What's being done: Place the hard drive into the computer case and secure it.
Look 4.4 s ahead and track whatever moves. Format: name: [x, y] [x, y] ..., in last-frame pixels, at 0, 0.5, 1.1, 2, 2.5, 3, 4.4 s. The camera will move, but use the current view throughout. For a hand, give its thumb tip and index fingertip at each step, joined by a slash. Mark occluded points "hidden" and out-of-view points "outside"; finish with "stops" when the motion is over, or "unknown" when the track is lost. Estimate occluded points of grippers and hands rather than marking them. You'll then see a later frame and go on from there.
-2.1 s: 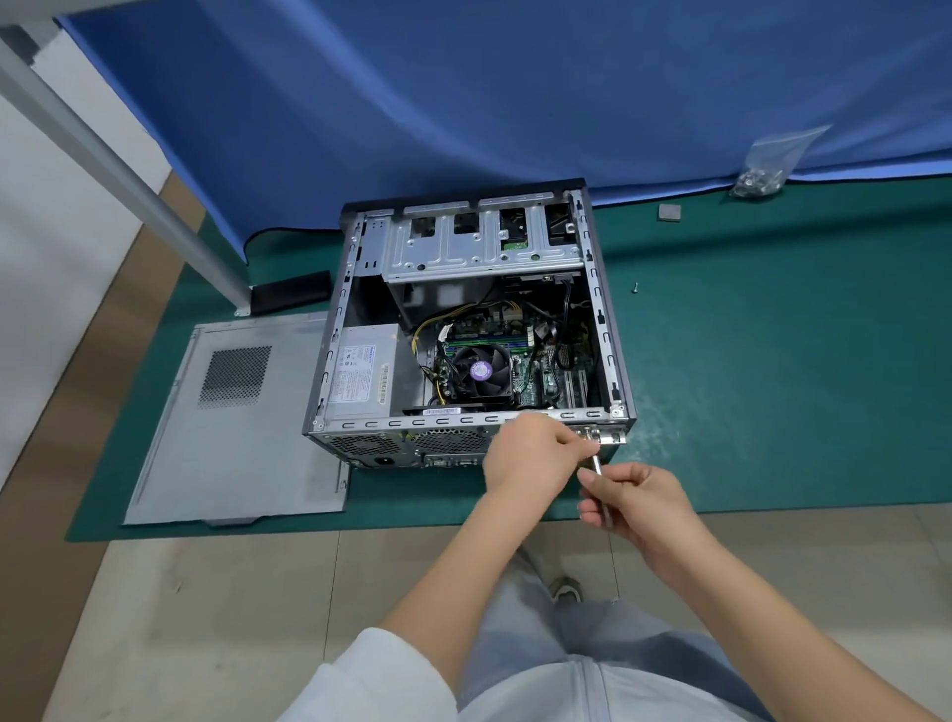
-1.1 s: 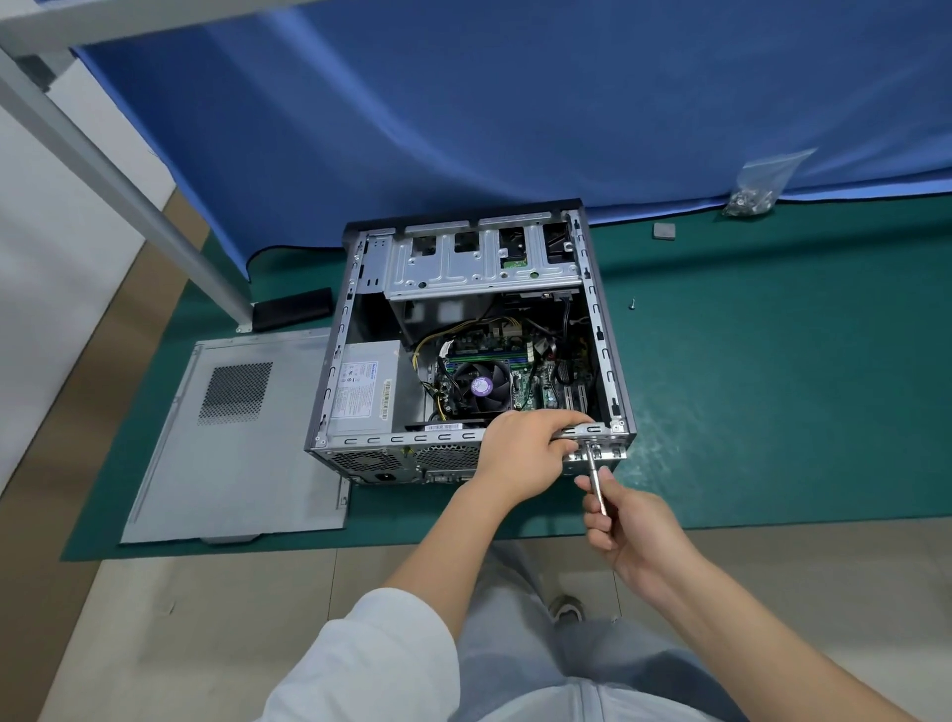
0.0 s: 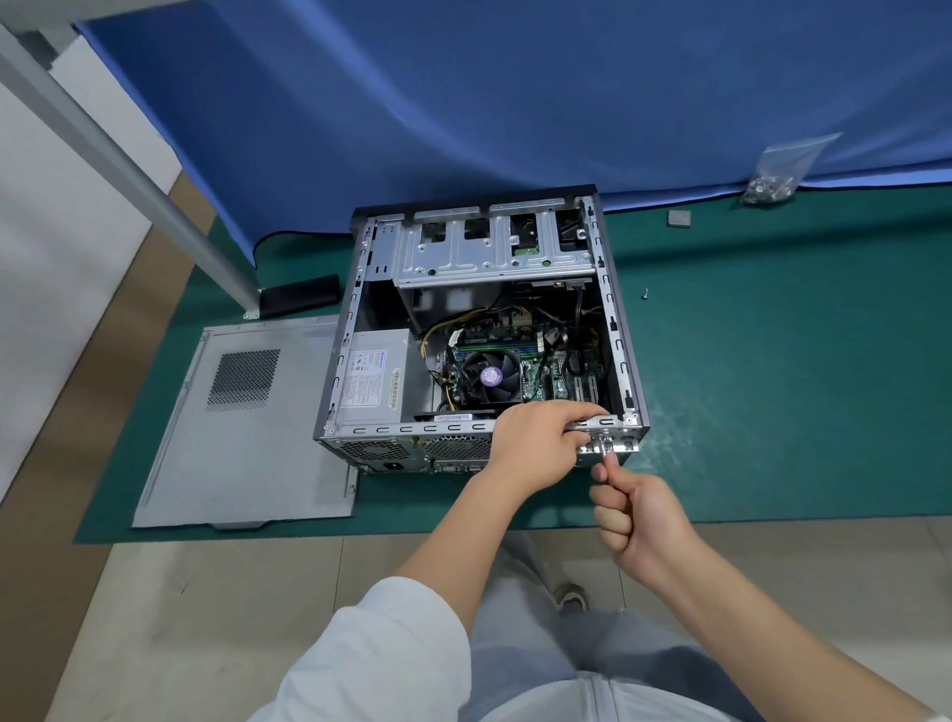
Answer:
slim silver screwdriver: [607, 466] [608, 471] [608, 466] [465, 332] [322, 298] [328, 342] [340, 370]
left hand: [584, 426]/[604, 403] [584, 427]/[604, 406] [586, 425]/[606, 404] [460, 334]/[461, 327] [347, 311]/[368, 319] [348, 352]/[351, 362] [253, 500]/[239, 498]
right hand: [603, 457]/[604, 478] [605, 455]/[603, 474] [604, 453]/[603, 476] [505, 327]/[503, 335] [354, 334]/[356, 348] [368, 311]/[376, 320] [345, 358]/[351, 332]

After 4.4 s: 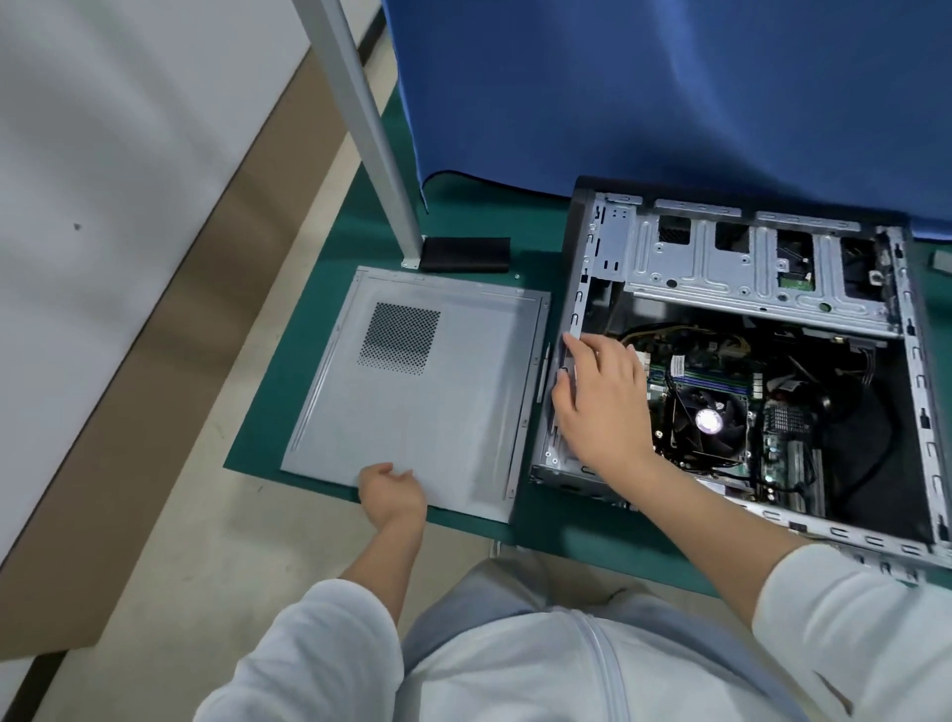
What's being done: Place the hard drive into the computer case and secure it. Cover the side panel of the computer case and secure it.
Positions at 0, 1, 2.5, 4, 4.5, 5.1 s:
gray vented side panel: [421, 390] [419, 391] [404, 279] [524, 274] [603, 201] [803, 137]
left hand: [406, 477]/[388, 468] [379, 490]/[385, 502] [349, 187]/[346, 205] [547, 209]/[561, 199] [711, 205]/[721, 90] [732, 118]/[670, 123]
right hand: [567, 372]/[573, 339] [567, 370]/[571, 340] [447, 355]/[404, 294] [505, 174]/[509, 195] [682, 57]/[684, 51] outside

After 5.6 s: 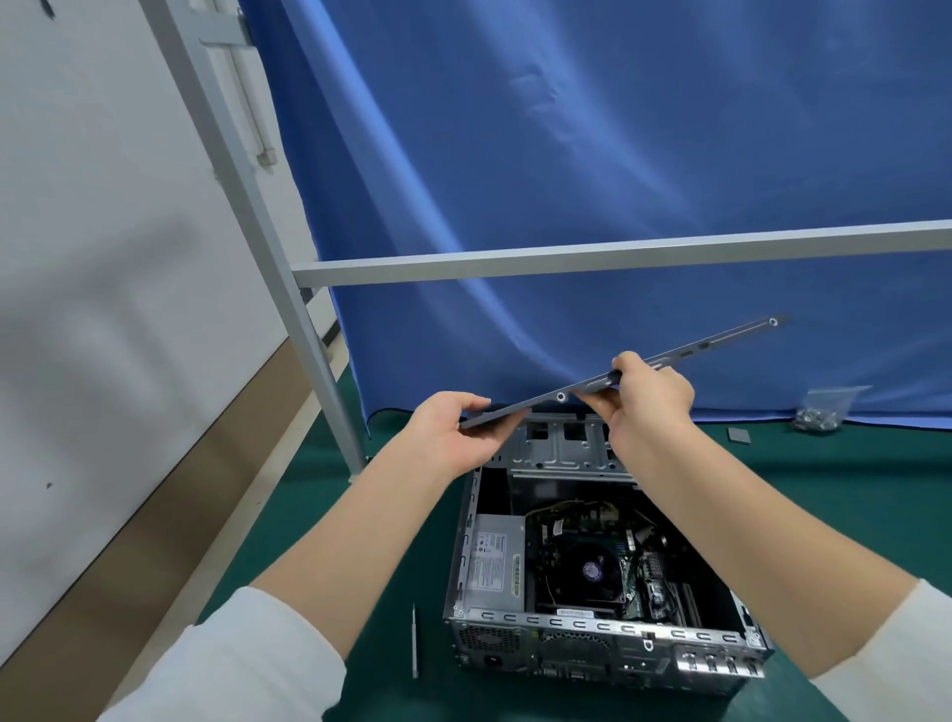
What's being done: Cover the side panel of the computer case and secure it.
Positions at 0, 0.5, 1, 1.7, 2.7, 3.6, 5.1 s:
gray vented side panel: [610, 378] [604, 416] [575, 451] [591, 505] [592, 512] [590, 516] [593, 542]
left hand: [495, 405]/[499, 394] [489, 418]/[500, 403] [467, 454]/[482, 442] [478, 526]/[451, 549] [502, 616]/[549, 540] [507, 627]/[551, 554] [498, 670]/[550, 589]
right hand: [607, 368]/[621, 370] [719, 396]/[712, 402] [690, 474]/[696, 491] [710, 518]/[731, 541] [659, 651]/[606, 546] [668, 658]/[600, 556] [691, 697]/[610, 591]

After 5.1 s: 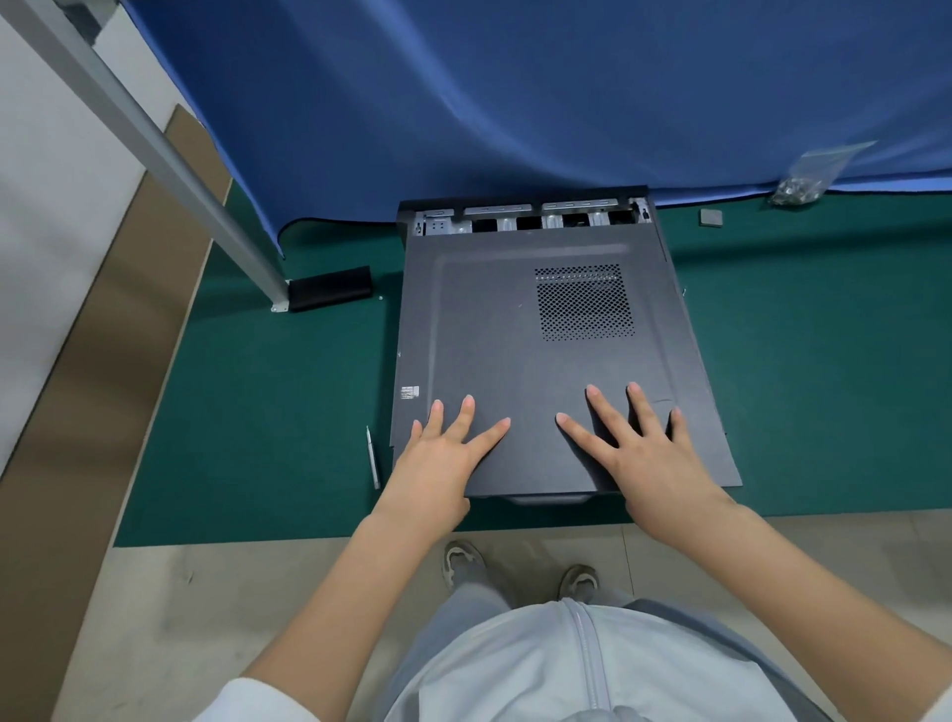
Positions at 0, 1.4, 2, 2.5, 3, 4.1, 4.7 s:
gray vented side panel: [550, 354] [552, 356] [549, 352] [546, 344] [545, 328] [544, 322] [545, 333]
left hand: [454, 482]/[504, 406] [448, 486]/[500, 409] [444, 480]/[497, 406] [441, 466]/[500, 393] [442, 449]/[497, 377] [447, 442]/[500, 370] [444, 456]/[500, 385]
right hand: [640, 482]/[568, 403] [643, 486]/[586, 404] [654, 478]/[592, 401] [646, 467]/[607, 372] [650, 455]/[593, 364] [644, 444]/[596, 354] [655, 463]/[601, 368]

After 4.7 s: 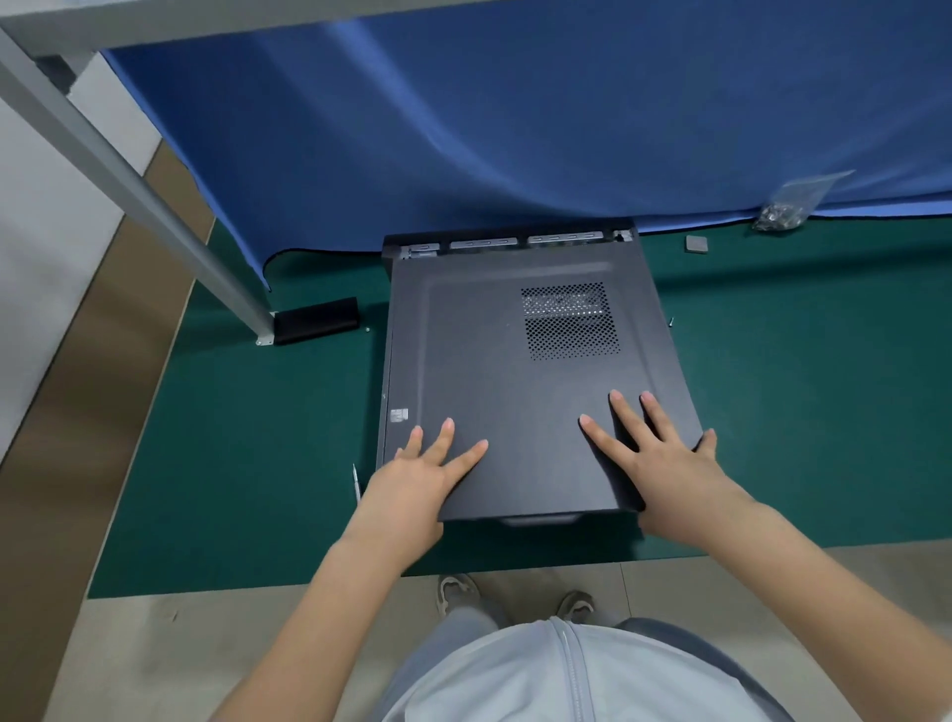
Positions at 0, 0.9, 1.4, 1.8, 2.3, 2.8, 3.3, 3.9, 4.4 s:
gray vented side panel: [533, 374] [531, 361] stops
left hand: [431, 503]/[487, 428] [429, 486]/[482, 412] [443, 491]/[479, 413] [442, 496]/[394, 419] [434, 492]/[373, 423] [430, 494]/[370, 436] [418, 493]/[369, 436] [413, 492]/[374, 436] [355, 477]/[343, 481]
right hand: [647, 506]/[589, 409] [637, 486]/[586, 395] [615, 486]/[580, 390] [607, 501]/[666, 376] [610, 487]/[671, 390] [635, 490]/[695, 398] [646, 487]/[697, 399] [649, 482]/[694, 403] [461, 347]/[467, 307]

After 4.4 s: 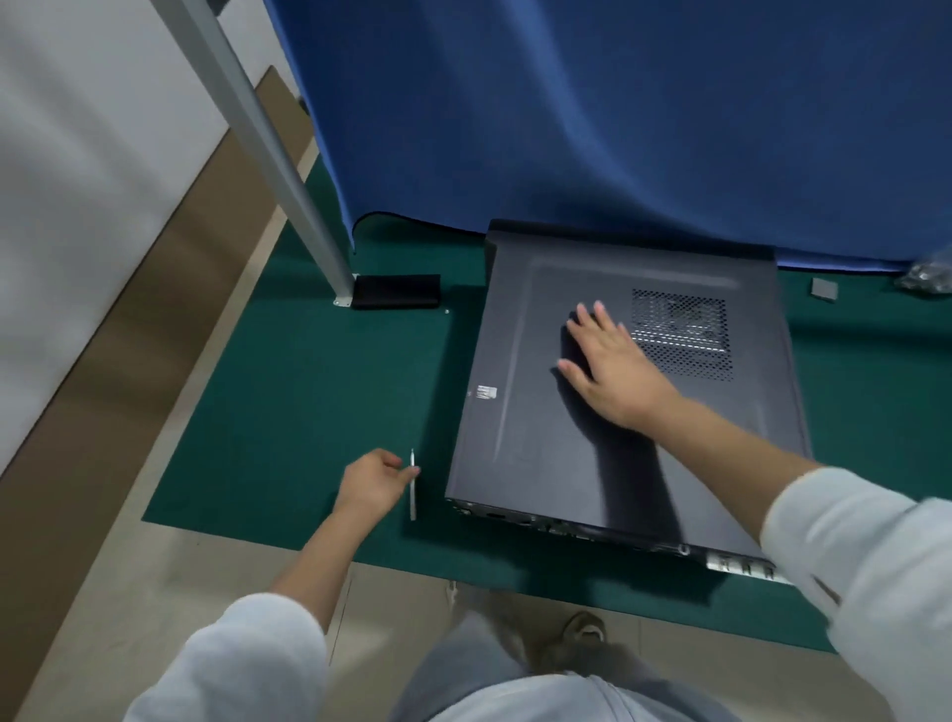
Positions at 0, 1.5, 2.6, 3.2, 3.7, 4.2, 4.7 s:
slim silver screwdriver: [412, 485] [433, 287] [769, 495] [873, 595] [857, 635] [805, 648] [807, 662]
small silver screw: [446, 311] hidden hidden [758, 510] [747, 554] hidden hidden
left hand: [415, 466]/[400, 466] [443, 292]/[439, 299] [737, 441]/[744, 458] [745, 506]/[738, 498] [743, 544]/[741, 543] [742, 575]/[740, 581] [764, 586]/[764, 579]
right hand: [560, 360]/[572, 316] [563, 343]/[563, 309] [715, 485]/[728, 511] [791, 561]/[779, 516] [777, 596]/[758, 553] [782, 625]/[762, 628] [765, 647]/[762, 655]

